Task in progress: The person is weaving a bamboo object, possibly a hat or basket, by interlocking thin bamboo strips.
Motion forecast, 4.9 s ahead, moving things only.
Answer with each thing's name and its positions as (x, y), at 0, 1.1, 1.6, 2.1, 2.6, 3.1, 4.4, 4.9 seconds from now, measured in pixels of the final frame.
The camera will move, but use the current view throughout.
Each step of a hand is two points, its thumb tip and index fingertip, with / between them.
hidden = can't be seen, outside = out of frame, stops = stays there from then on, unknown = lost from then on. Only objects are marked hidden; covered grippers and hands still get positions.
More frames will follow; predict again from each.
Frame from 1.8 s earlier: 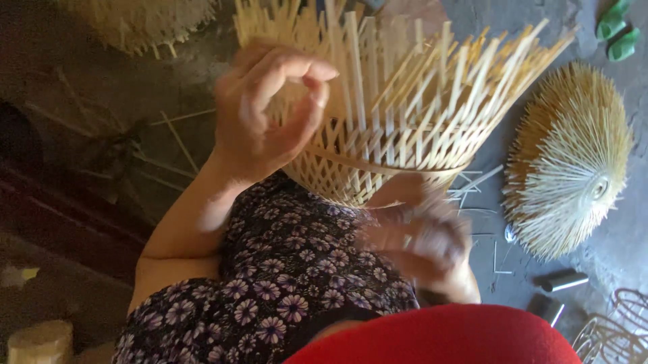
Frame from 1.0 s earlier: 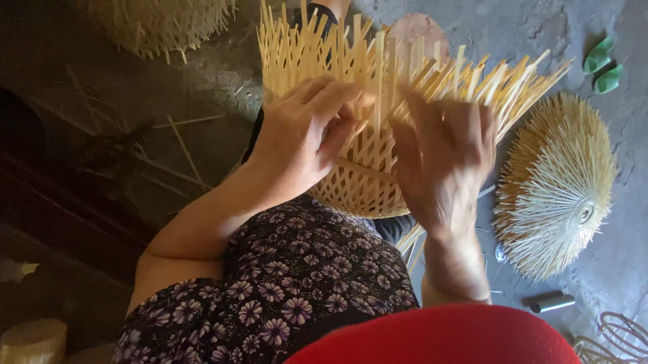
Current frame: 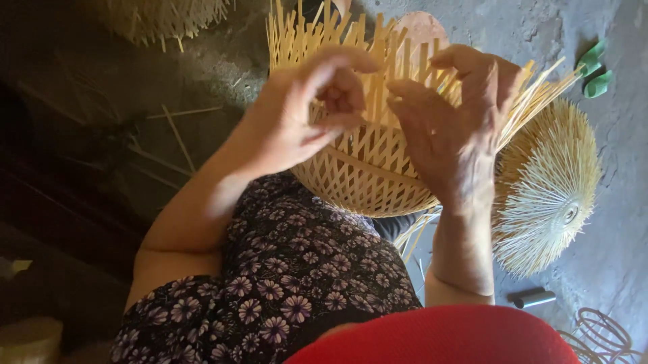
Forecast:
left hand: (362, 108)/(374, 71) (387, 117)/(401, 75) (400, 112)/(395, 109) (367, 146)/(392, 100) (371, 138)/(382, 110) (366, 140)/(375, 103) (406, 105)/(411, 91) (399, 97)/(415, 88)
right hand: (396, 97)/(400, 89) (402, 115)/(437, 87) (414, 112)/(418, 104) (443, 79)/(455, 93) (441, 92)/(469, 83) (406, 125)/(417, 99) (399, 123)/(439, 98) (411, 173)/(441, 139)

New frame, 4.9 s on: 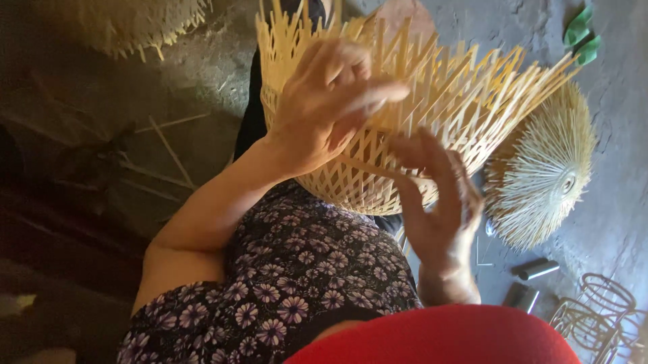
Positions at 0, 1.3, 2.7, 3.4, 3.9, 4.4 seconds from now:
left hand: (385, 94)/(400, 84) (352, 124)/(352, 83) (373, 106)/(380, 110) (359, 94)/(367, 103) (373, 111)/(376, 113) (380, 122)/(377, 133)
right hand: (402, 170)/(430, 135) (392, 94)/(412, 71) (415, 58)/(434, 52) (423, 62)/(447, 54) (419, 64)/(442, 58) (421, 56)/(443, 56)

